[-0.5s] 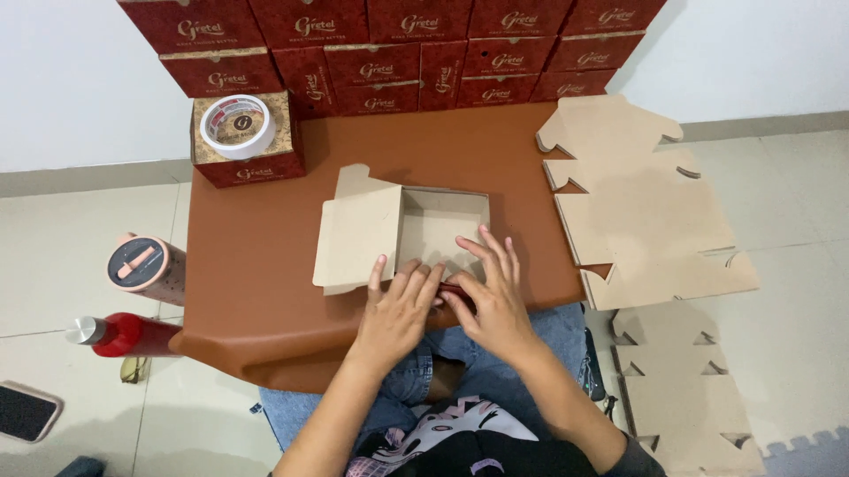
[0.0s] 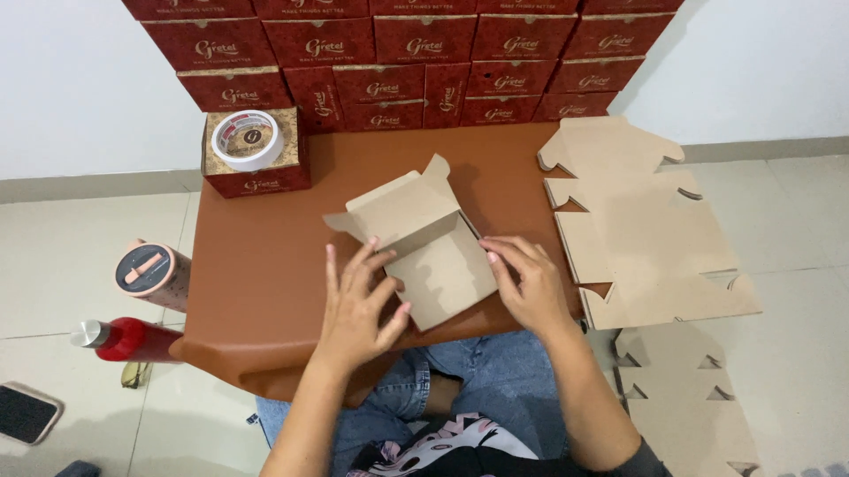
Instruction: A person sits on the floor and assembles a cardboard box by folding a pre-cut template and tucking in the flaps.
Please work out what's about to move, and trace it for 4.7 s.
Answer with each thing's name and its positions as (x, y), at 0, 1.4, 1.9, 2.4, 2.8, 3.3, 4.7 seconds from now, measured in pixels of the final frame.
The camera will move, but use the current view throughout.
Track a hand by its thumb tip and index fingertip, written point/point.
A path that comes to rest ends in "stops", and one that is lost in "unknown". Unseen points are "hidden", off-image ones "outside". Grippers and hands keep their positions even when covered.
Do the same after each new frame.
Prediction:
red cardboard box with patterned tan lid: (432, 262) (424, 243) (428, 247) (429, 244) (429, 243) (431, 238) (422, 235)
left hand: (412, 305)/(395, 294) (393, 238)/(363, 181) (373, 275)/(371, 216) (378, 261)/(371, 204) (380, 263)/(385, 215) (408, 298)/(404, 248) (391, 276)/(399, 259)
right hand: (491, 260)/(478, 247) (449, 230)/(468, 179) (472, 251)/(470, 197) (461, 254)/(470, 196) (468, 250)/(471, 207) (475, 285)/(477, 229) (474, 261)/(460, 249)

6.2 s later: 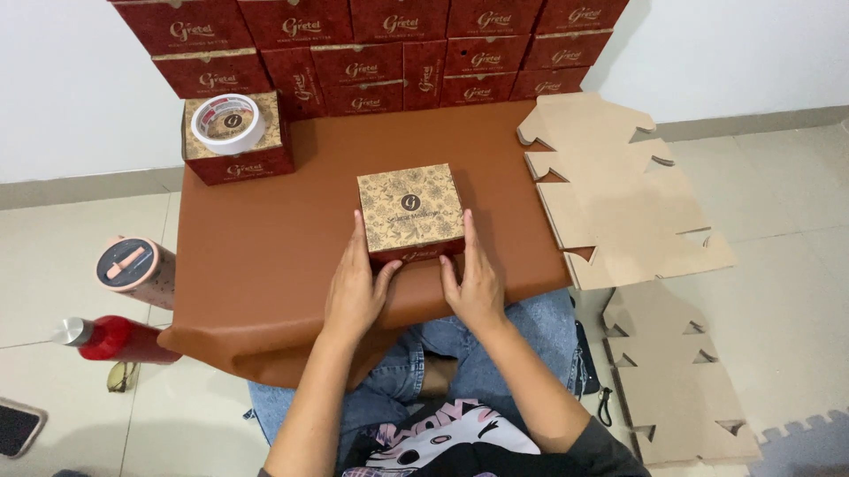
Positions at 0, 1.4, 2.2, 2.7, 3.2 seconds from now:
red cardboard box with patterned tan lid: (411, 215) outside outside outside hidden
left hand: (399, 263)/(356, 213) outside outside (476, 158)/(467, 137) (389, 253)/(376, 216)
right hand: (446, 259)/(468, 217) outside outside (559, 173)/(582, 131) (537, 232)/(556, 206)

